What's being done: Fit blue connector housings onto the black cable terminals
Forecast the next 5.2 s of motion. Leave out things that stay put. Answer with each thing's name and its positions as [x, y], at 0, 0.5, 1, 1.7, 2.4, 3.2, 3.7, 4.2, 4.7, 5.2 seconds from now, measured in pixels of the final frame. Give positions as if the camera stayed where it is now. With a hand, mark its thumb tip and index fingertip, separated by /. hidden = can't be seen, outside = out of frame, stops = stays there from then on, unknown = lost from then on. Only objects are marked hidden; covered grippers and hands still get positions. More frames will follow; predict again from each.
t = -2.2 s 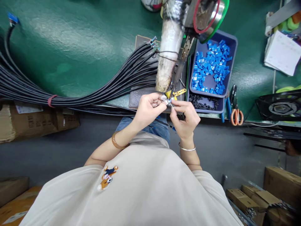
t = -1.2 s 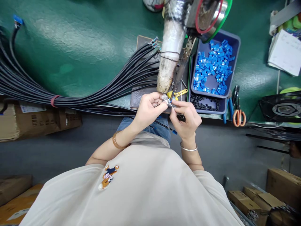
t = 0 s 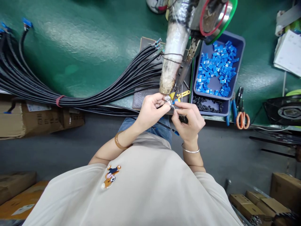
black cable with metal terminal and blue connector: [170, 101] [170, 101] [169, 107] [170, 106] [171, 101] [169, 111] stops
thin silver solder wire: [174, 108] [173, 109] [176, 108] [174, 107] [173, 106] [178, 103] [185, 101] [179, 101] stops
left hand: [169, 106]/[166, 108] [169, 105]/[165, 108] [170, 110]/[168, 109] [170, 108]/[169, 109] [170, 105]/[170, 105] [171, 115]/[167, 115] [170, 114]/[168, 114] [169, 116]/[167, 116] [168, 116]/[168, 118] [169, 114]/[169, 116]
right hand: [174, 111]/[174, 114] [174, 113]/[174, 115] [176, 113]/[177, 113] [176, 111]/[174, 111] [175, 111]/[174, 112] [179, 111]/[177, 111] [183, 109]/[182, 110] [174, 111]/[175, 113] [174, 112]/[175, 113] [178, 112]/[178, 112]

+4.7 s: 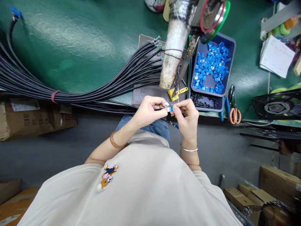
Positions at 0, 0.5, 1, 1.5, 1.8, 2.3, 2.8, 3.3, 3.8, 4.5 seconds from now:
black cable with metal terminal and blue connector: [168, 109] [170, 107] [171, 100] [171, 98] stops
thin silver solder wire: [179, 97] [179, 96] [176, 103] [174, 101] stops
left hand: [168, 111]/[168, 113] [168, 109]/[168, 111] [170, 103]/[168, 104] stops

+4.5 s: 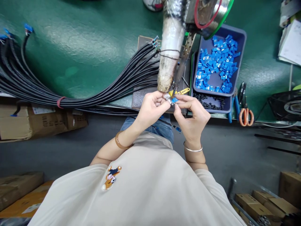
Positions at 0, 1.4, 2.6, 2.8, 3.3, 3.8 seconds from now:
black cable with metal terminal and blue connector: [170, 99] [169, 129] [168, 116] [168, 115] [170, 118] [170, 114]
thin silver solder wire: [174, 104] [191, 118] [184, 88] [183, 88] [182, 96] [180, 98]
left hand: [171, 104]/[168, 105] [171, 136]/[164, 135] [169, 117]/[165, 118] [169, 118]/[164, 119] [169, 122]/[167, 124] [172, 118]/[168, 119]
right hand: [176, 106]/[177, 109] [191, 129]/[185, 126] [175, 114]/[175, 119] [174, 114]/[175, 119] [180, 114]/[179, 119] [178, 110]/[175, 110]

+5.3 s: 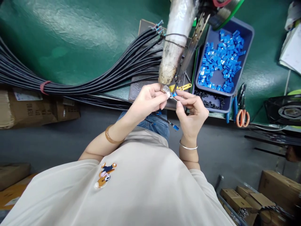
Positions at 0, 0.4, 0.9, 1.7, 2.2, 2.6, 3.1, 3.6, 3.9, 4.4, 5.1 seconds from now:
black cable with metal terminal and blue connector: [169, 94] [168, 92] [169, 98] [172, 111] [170, 108] [165, 102] [168, 106] [168, 106] [169, 107] [170, 107] [169, 102]
thin silver solder wire: [175, 99] [174, 97] [177, 101] [183, 105] [178, 107] [168, 110] [171, 109] [171, 108] [172, 108] [181, 102] [187, 97]
left hand: [171, 96]/[167, 99] [171, 95]/[165, 97] [172, 104]/[169, 104] [171, 116]/[167, 118] [169, 114]/[168, 114] [168, 107]/[164, 109] [166, 109]/[164, 111] [164, 109]/[163, 113] [165, 110]/[166, 114] [170, 110]/[169, 112] [169, 106]/[166, 107]
right hand: [178, 102]/[179, 105] [177, 102]/[179, 104] [181, 104]/[182, 106] [181, 107]/[181, 111] [178, 110]/[177, 105] [174, 112]/[172, 114] [174, 109]/[173, 114] [174, 108]/[175, 108] [174, 108]/[175, 112] [180, 105]/[180, 106] [188, 103]/[188, 98]

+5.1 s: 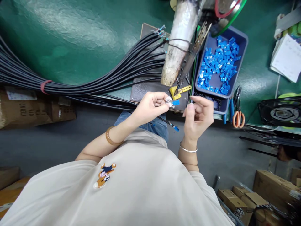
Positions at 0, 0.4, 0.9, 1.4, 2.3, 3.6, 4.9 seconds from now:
black cable with metal terminal and blue connector: [171, 103] [171, 97] [171, 95] [170, 96] [169, 105] [171, 97] [171, 96]
thin silver solder wire: [188, 99] [176, 101] [176, 98] [176, 100] [172, 107] [176, 101] [175, 101]
left hand: [171, 107]/[168, 108] [174, 101]/[169, 101] [175, 98]/[169, 98] [173, 101]/[171, 100] [169, 108]/[167, 110] [170, 100]/[171, 102] [171, 99]/[172, 99]
right hand: [189, 104]/[189, 99] [179, 105]/[178, 108] [179, 103]/[179, 106] [179, 105]/[179, 107] [174, 108]/[174, 110] [178, 107]/[179, 110] [178, 106]/[178, 108]

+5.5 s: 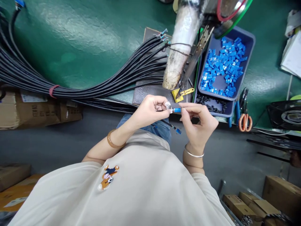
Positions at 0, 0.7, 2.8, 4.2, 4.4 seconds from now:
black cable with metal terminal and blue connector: [171, 109] [171, 106] [163, 119] [159, 141] [167, 129]
thin silver solder wire: [181, 107] [178, 107] hidden [209, 74] [210, 74]
left hand: [172, 114]/[167, 114] [173, 108]/[169, 113] [165, 123]/[165, 122] [157, 139]/[152, 146] [152, 129]/[156, 135]

